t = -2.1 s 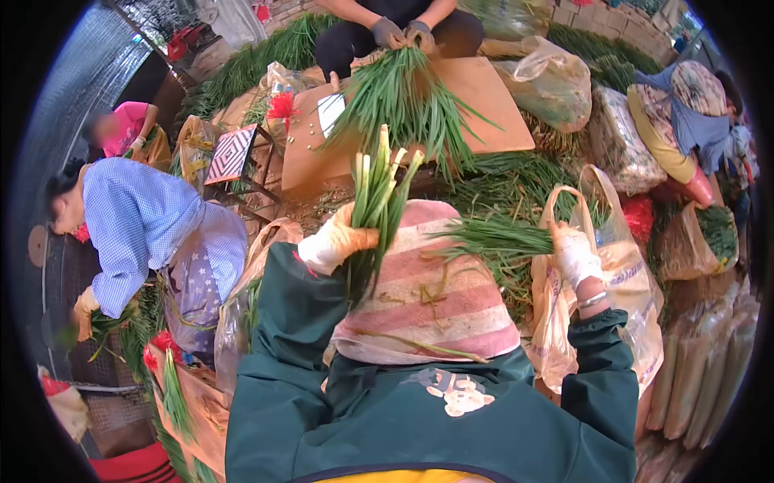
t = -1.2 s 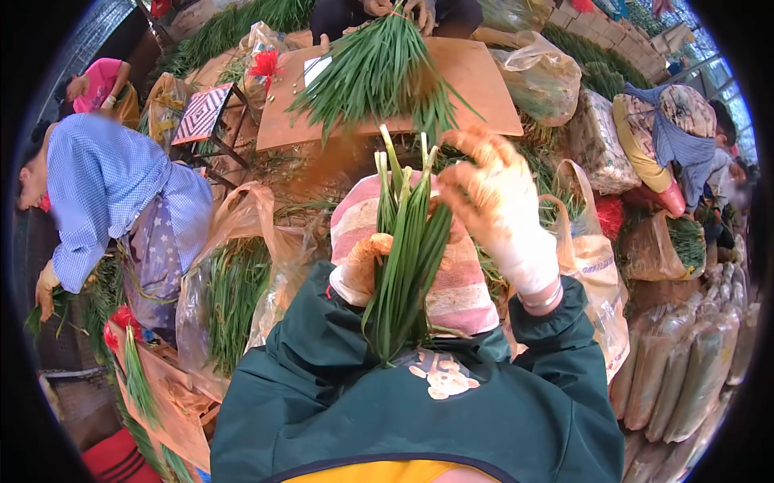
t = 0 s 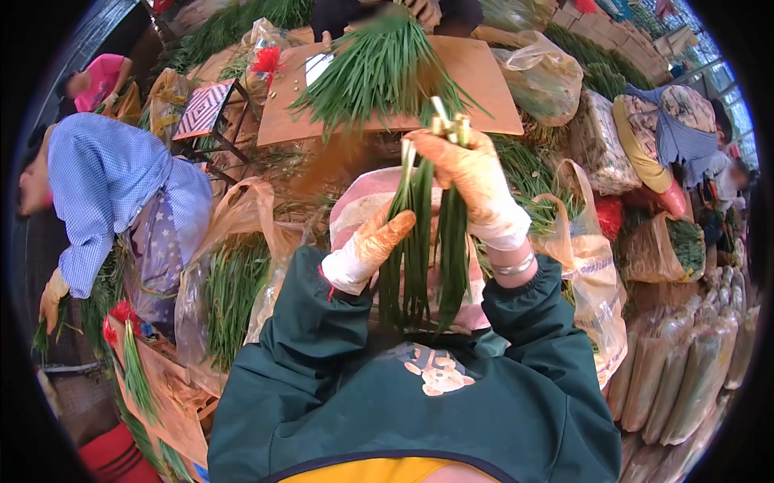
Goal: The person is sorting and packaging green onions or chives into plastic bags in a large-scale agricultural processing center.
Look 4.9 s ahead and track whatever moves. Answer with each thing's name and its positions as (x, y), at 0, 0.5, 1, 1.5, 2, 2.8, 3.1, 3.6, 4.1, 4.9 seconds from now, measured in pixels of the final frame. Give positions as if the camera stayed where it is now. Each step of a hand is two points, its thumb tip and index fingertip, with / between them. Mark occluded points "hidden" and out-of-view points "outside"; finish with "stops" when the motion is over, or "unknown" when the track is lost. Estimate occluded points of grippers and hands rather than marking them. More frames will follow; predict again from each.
trimmed bunch of green onions: (429, 229) (559, 160) (588, 162) (605, 153) (557, 151) (498, 168) (499, 172) (480, 181) (489, 188) (440, 170)
left hand: (413, 207)/(430, 179) (355, 38)/(397, 24) outside/(585, 64) (441, 53)/(451, 43) (575, 115)/(576, 126) (495, 111)/(499, 94) (501, 133)/(504, 111) (493, 148)/(497, 122) (511, 154)/(510, 136) (410, 90)/(424, 81)
right hand: (429, 137)/(422, 139) (597, 73)/(579, 87) (573, 67)/(560, 58) (637, 74)/(625, 76) (577, 59)/(570, 24) (561, 190)/(566, 167) (529, 169)/(535, 141) (551, 155)/(536, 143) (538, 149)/(531, 158) (540, 213)/(543, 205)

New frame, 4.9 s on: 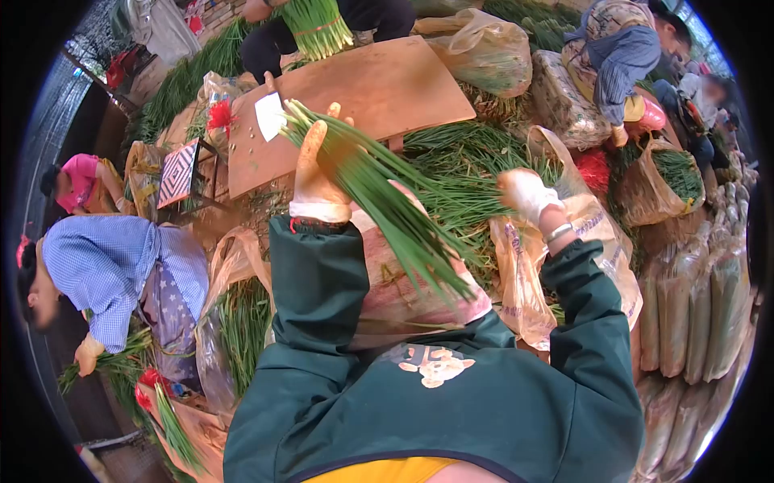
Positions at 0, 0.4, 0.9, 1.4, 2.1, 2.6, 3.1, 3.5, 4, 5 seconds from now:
trimmed bunch of green onions: (373, 187) (394, 181) (402, 183) (408, 181) (370, 213) (388, 226) (377, 220) (335, 164) (272, 146) (241, 155)
translucent orange plastic bag of greens: (566, 248) (566, 248) (566, 248) (566, 248) (573, 273) (594, 266) (579, 243) stops
left hand: (320, 125)/(335, 108) (305, 131)/(319, 114) (289, 149)/(299, 126) (292, 162)/(295, 137) (288, 190)/(271, 172) (300, 189)/(311, 172) (342, 181)/(351, 154) (353, 167)/(343, 144) (314, 175)/(321, 151) (239, 161)/(240, 155)
right hand: (502, 191)/(504, 182) (554, 182)/(552, 168) (478, 254)/(480, 230) (446, 227)/(445, 215) (639, 256)/(640, 252) (562, 319)/(562, 306) (481, 246)/(497, 164) (355, 216)/(352, 191) (264, 98)/(265, 76) (486, 191)/(485, 192)

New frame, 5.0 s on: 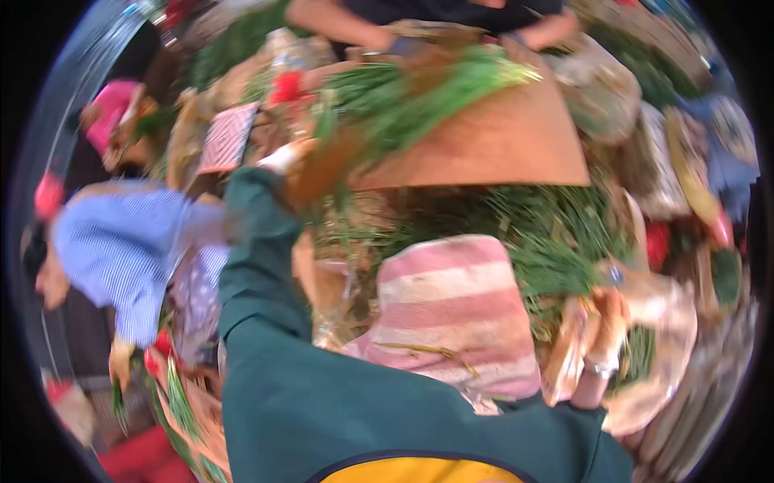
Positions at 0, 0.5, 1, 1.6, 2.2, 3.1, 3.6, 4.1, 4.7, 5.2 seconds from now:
trimmed bunch of green onions: (327, 151) (335, 210) stops
large untrimmed bunch of green onions: hidden hidden hidden (589, 367) (606, 374) (602, 383) (576, 386) (573, 390) (665, 410) (601, 394)
translucent orange plastic bag of greens: (629, 344) (622, 345) (612, 363) (621, 370) (622, 377) (599, 354) (599, 354) (599, 354) (599, 371) (626, 410)
left hand: (319, 153)/(320, 143) (563, 333)/(561, 331) (559, 369)/(557, 371) (547, 395)/(543, 399) (546, 390)/(544, 390) (573, 362)/(565, 360) (562, 389)/(559, 395) (573, 370)/(575, 378) (567, 342)/(572, 355) (586, 353)/(603, 369)
right hand: (599, 300)/(596, 297) (603, 372)/(606, 362) (569, 430)/(570, 429) (570, 373)/(577, 356) (611, 393)/(628, 384) (591, 405)/(603, 395) (563, 407)/(577, 385) (569, 399)/(584, 381) unknown

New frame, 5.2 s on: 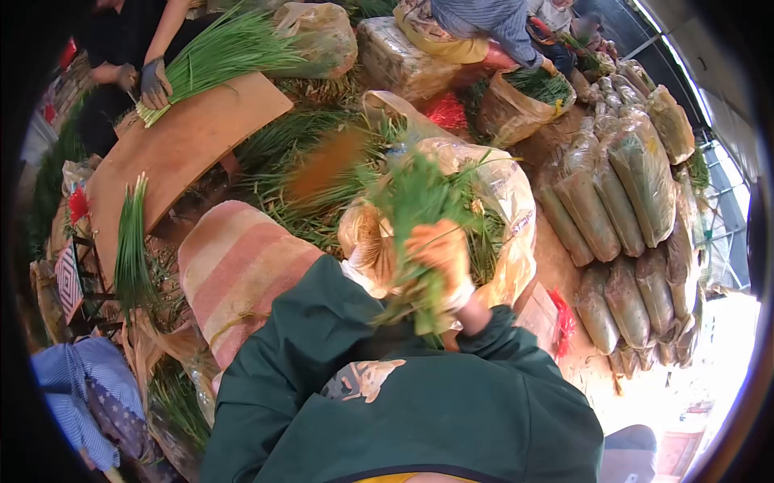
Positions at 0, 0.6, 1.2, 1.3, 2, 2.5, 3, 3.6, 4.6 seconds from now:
large untrimmed bunch of green onions: (423, 235) (397, 259) (397, 259) (400, 261) (398, 264) (372, 203) (277, 94) (316, 139) (225, 185)
left hand: (369, 213)/(418, 218) (385, 266)/(406, 283) (387, 260)/(418, 275) (389, 261)/(419, 275) (397, 262)/(410, 274) (388, 283)/(386, 249) (307, 199)/(310, 159) (293, 141)/(324, 141) (241, 204)/(250, 180)
right hand: (403, 278)/(401, 259) (434, 241)/(413, 214) (469, 198)/(458, 182) (516, 228)/(520, 213) (431, 254)/(410, 257) (381, 261)/(378, 217) (300, 202)/(305, 124) (342, 190)/(337, 161) (279, 229)/(265, 178)

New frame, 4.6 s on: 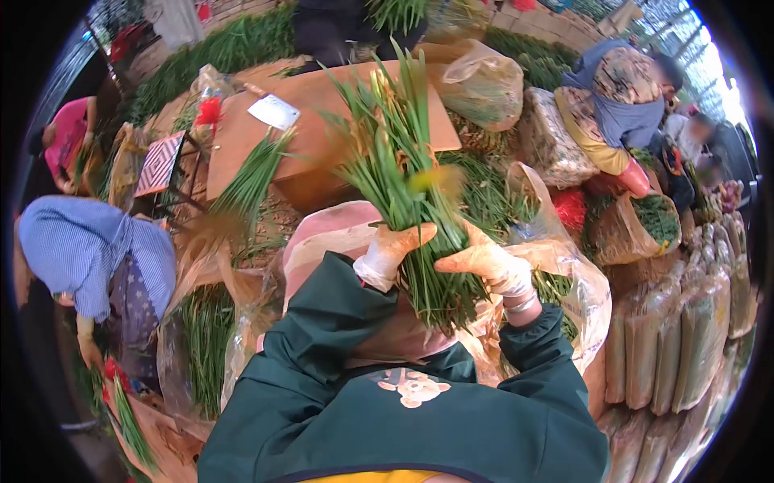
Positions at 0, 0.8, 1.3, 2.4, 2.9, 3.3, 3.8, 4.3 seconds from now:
large untrimmed bunch of green onions: (409, 199) (314, 245) (310, 229) (278, 238) (271, 245) (260, 252) (288, 278) (282, 279)
handful of long green onions: hidden hidden hidden hidden hidden hidden (203, 229) (349, 157)
left hand: (421, 228)/(432, 209) (288, 277)/(327, 225) (326, 284)/(347, 242) (312, 277)/(336, 243) (305, 278)/(322, 235) (274, 274)/(315, 232) (261, 263)/(326, 232) (257, 271)/(319, 233)
right hand: (448, 270)/(444, 215) (374, 276)/(365, 255) (234, 161)/(246, 153) (230, 164)/(238, 150) (226, 205)/(234, 190) (211, 191)/(223, 191) (161, 158)/(179, 152) unknown

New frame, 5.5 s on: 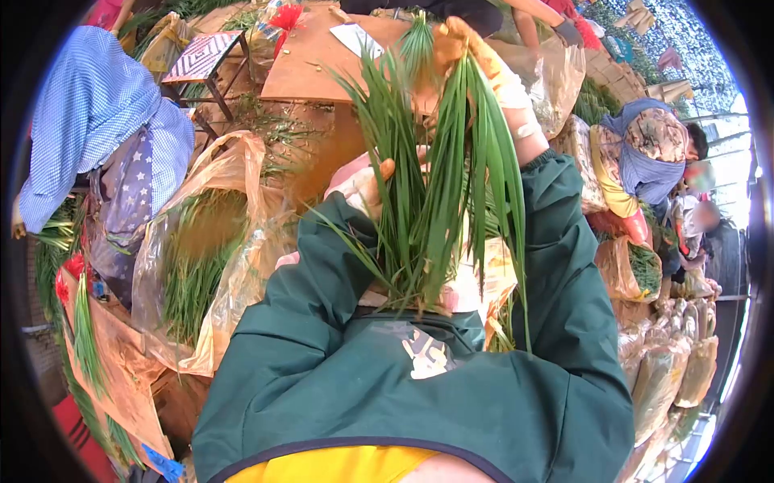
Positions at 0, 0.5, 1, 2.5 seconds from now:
large untrimmed bunch of green onions: (393, 193) (382, 195) (402, 207) (379, 219)
handful of long green onions: (474, 163) (489, 180) (495, 268) (536, 135)
left hand: (377, 146)/(428, 144) (366, 155)/(429, 146) (395, 157)/(423, 159) (354, 187)/(377, 191)
right hand: (477, 48)/(458, 28) (501, 72)/(474, 52) (508, 162)/(483, 170) (608, 178)/(603, 172)

